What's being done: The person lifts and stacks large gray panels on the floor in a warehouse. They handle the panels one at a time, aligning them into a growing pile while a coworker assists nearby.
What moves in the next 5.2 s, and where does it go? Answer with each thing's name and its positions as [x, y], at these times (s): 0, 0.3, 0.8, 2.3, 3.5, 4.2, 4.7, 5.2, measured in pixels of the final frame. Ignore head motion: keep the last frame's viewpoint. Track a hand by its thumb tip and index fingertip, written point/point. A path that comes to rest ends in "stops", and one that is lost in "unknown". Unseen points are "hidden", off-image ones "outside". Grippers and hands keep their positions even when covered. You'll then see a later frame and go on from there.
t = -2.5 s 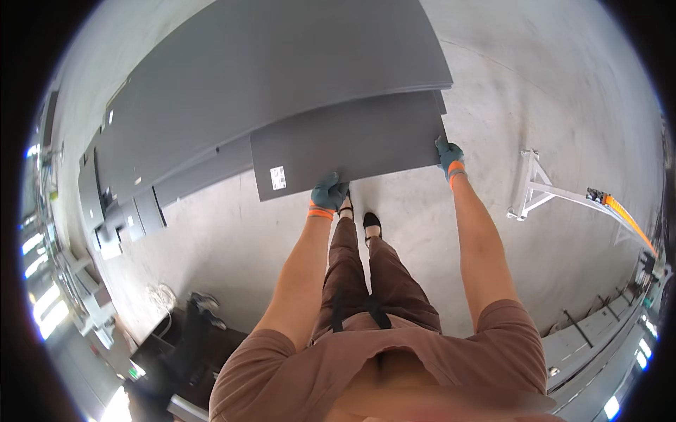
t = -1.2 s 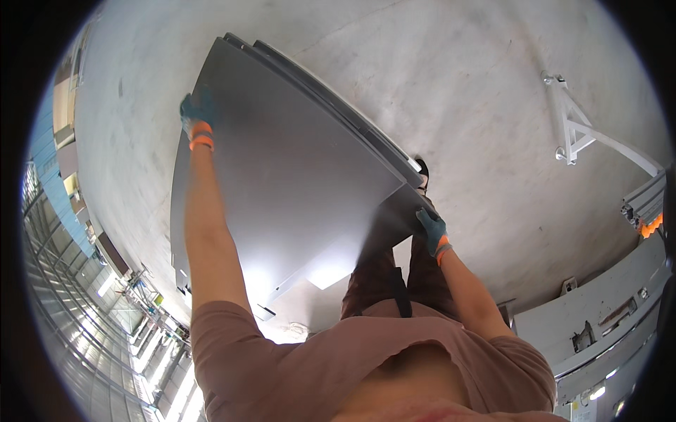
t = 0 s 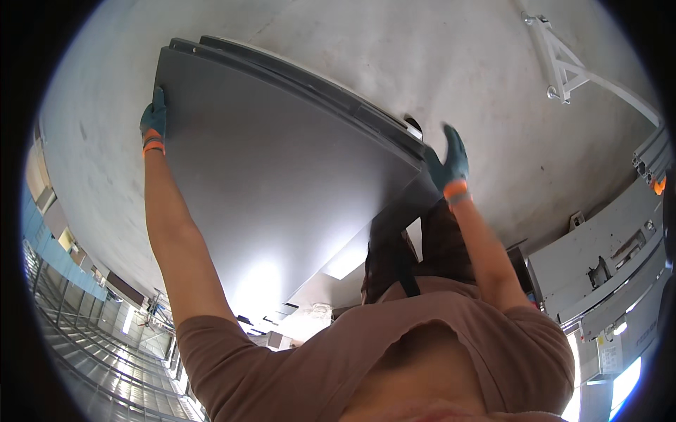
narrow gray grooved panel: hidden hidden hidden hidden hidden hidden [494, 377] [463, 370]
left hand: [164, 89]/[164, 105] [161, 91]/[162, 104] [162, 88]/[164, 105] [276, 240]/[270, 249] [331, 209]/[329, 205] [447, 278]/[444, 271] [419, 284]/[413, 286] [443, 326]/[445, 314]
right hand: [429, 151]/[444, 138] [383, 122]/[386, 109] [387, 123]/[384, 112] [412, 159]/[419, 161] [463, 268]/[460, 265] [489, 316]/[486, 312] [484, 363]/[487, 350] [446, 361]/[451, 356]

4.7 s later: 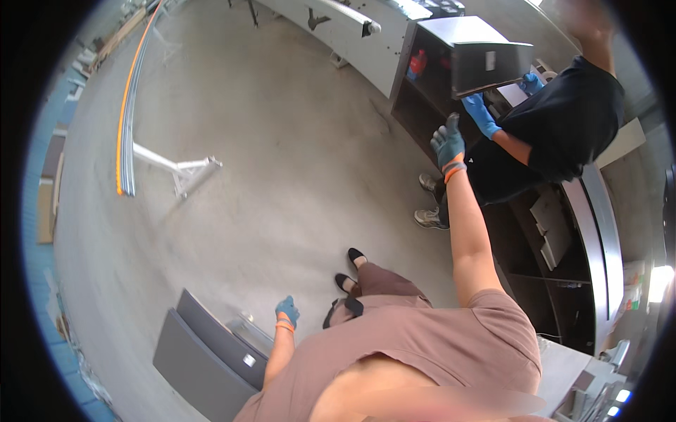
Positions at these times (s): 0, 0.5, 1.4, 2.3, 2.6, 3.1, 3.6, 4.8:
narrow gray grooved panel: [489, 66] [478, 161] [349, 404] [324, 404] [323, 407] [326, 412] stops
left hand: [290, 294]/[290, 301] [352, 255]/[349, 250] [339, 396]/[340, 394] [420, 421]/[421, 421] [430, 418]/[432, 417] outside outside outside
right hand: [454, 117]/[443, 122] [477, 207]/[467, 198] [355, 383]/[353, 381] [317, 402]/[318, 390] [321, 402]/[321, 389] outside outside outside

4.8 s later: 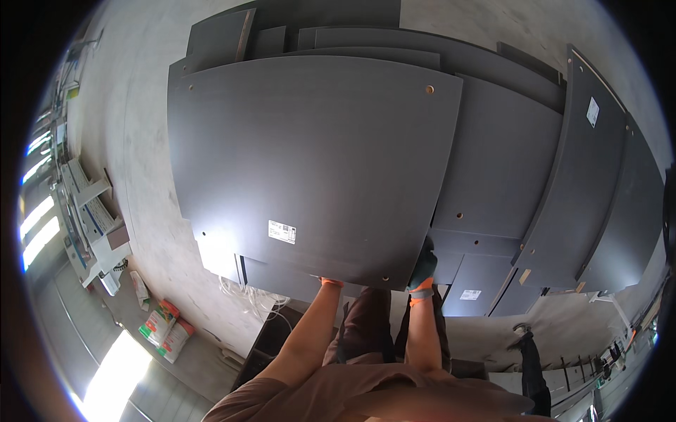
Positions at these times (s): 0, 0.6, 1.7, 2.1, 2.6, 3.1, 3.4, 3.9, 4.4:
narrow gray grooved panel: hidden hidden [543, 317] [528, 303] [521, 318] [533, 325] [530, 334] [523, 353] outside
left hand: [343, 249]/[327, 238] [339, 246]/[324, 236] [418, 265]/[405, 251] [479, 259]/[470, 249] [421, 247]/[413, 236] [423, 224]/[407, 221] [419, 206]/[396, 203] [446, 256]/[435, 237] [459, 353]/[461, 341]
right hand: [402, 249]/[410, 233] [406, 239]/[410, 226] [480, 359]/[476, 353] [523, 308]/[517, 300] [493, 283]/[486, 275] [494, 271]/[486, 270] [485, 283]/[476, 280] [420, 346]/[410, 344] [410, 373]/[404, 373]

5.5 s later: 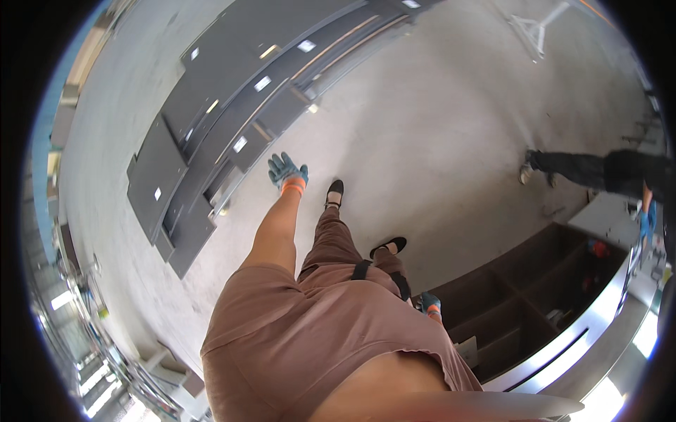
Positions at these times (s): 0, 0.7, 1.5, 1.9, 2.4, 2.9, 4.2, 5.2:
narrow gray grooved panel: [241, 111] [215, 105] [247, 117] [249, 115] [249, 115] [249, 115] [249, 115] [239, 127]
small gray panel with orange sticker: hidden hidden [600, 193] [600, 193] [600, 193] [539, 217] [202, 187] [194, 189]
left hand: [306, 167]/[283, 152] [266, 130]/[251, 120] [257, 146]/[254, 130] [304, 170]/[301, 151] [320, 210]/[313, 198] [391, 194]/[389, 190] [206, 198]/[213, 194] [221, 176]/[211, 177]
right hand: [421, 291]/[420, 294] [348, 215]/[347, 220] [395, 195]/[392, 200] [522, 226]/[512, 229] [569, 250]/[561, 252] [539, 247]/[536, 239] [267, 210]/[275, 204] [244, 158]/[247, 148]

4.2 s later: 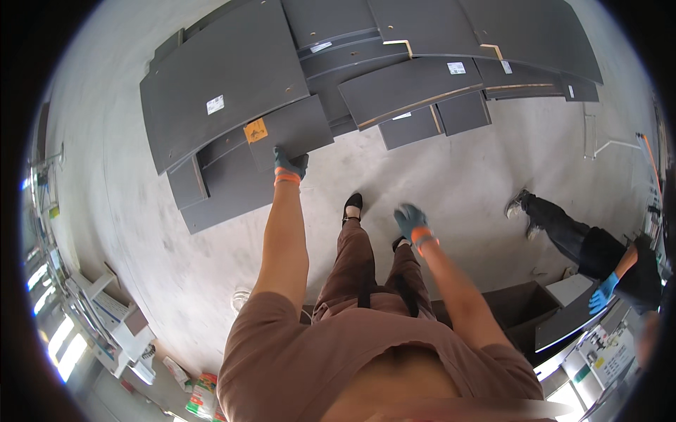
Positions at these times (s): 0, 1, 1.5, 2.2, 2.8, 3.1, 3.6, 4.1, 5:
small gray panel with orange sticker: [288, 132] [285, 134] [285, 134] [285, 134] [285, 134] [286, 134] [273, 143] [221, 251] [238, 250]
narrow gray grooved panel: [570, 316] [570, 316] [570, 316] [525, 206] [391, 211] [382, 194] [334, 187] [284, 182] [264, 142]
left hand: [278, 145]/[289, 143] [332, 133]/[309, 124] [363, 124]/[366, 107] [395, 139]/[385, 121] [332, 195]/[326, 190] [266, 159]/[273, 167] [250, 160]/[256, 153] [217, 287]/[217, 276] [234, 293]/[237, 284]
right hand: [395, 211]/[400, 204] [375, 125]/[382, 113] [519, 208]/[547, 228] [523, 220]/[526, 215] [413, 215]/[415, 215] [406, 199]/[406, 200] [367, 200]/[367, 197] [304, 190]/[307, 184] [273, 147]/[272, 143]

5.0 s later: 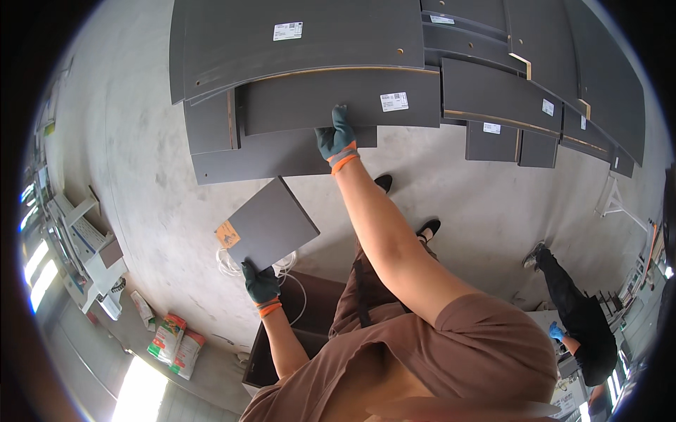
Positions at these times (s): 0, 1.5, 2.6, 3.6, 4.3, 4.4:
small gray panel with orange sticker: [267, 225] [481, 246] [381, 421] [351, 406] [356, 411] [356, 411]
narrow gray grooved panel: [340, 100] [374, 103] hidden hidden hidden hidden
long gray panel with drilled holes: hidden hidden [413, 418] [413, 418] [394, 417] [393, 418]
left hand: [244, 267]/[247, 257] [429, 190]/[424, 191] [442, 357]/[449, 353] [380, 404]/[389, 402] stops
right hand: [340, 108]/[339, 102] [479, 268]/[467, 255] [362, 418]/[363, 414] [332, 396]/[334, 396] [344, 407]/[335, 403] [343, 408]/[336, 404]

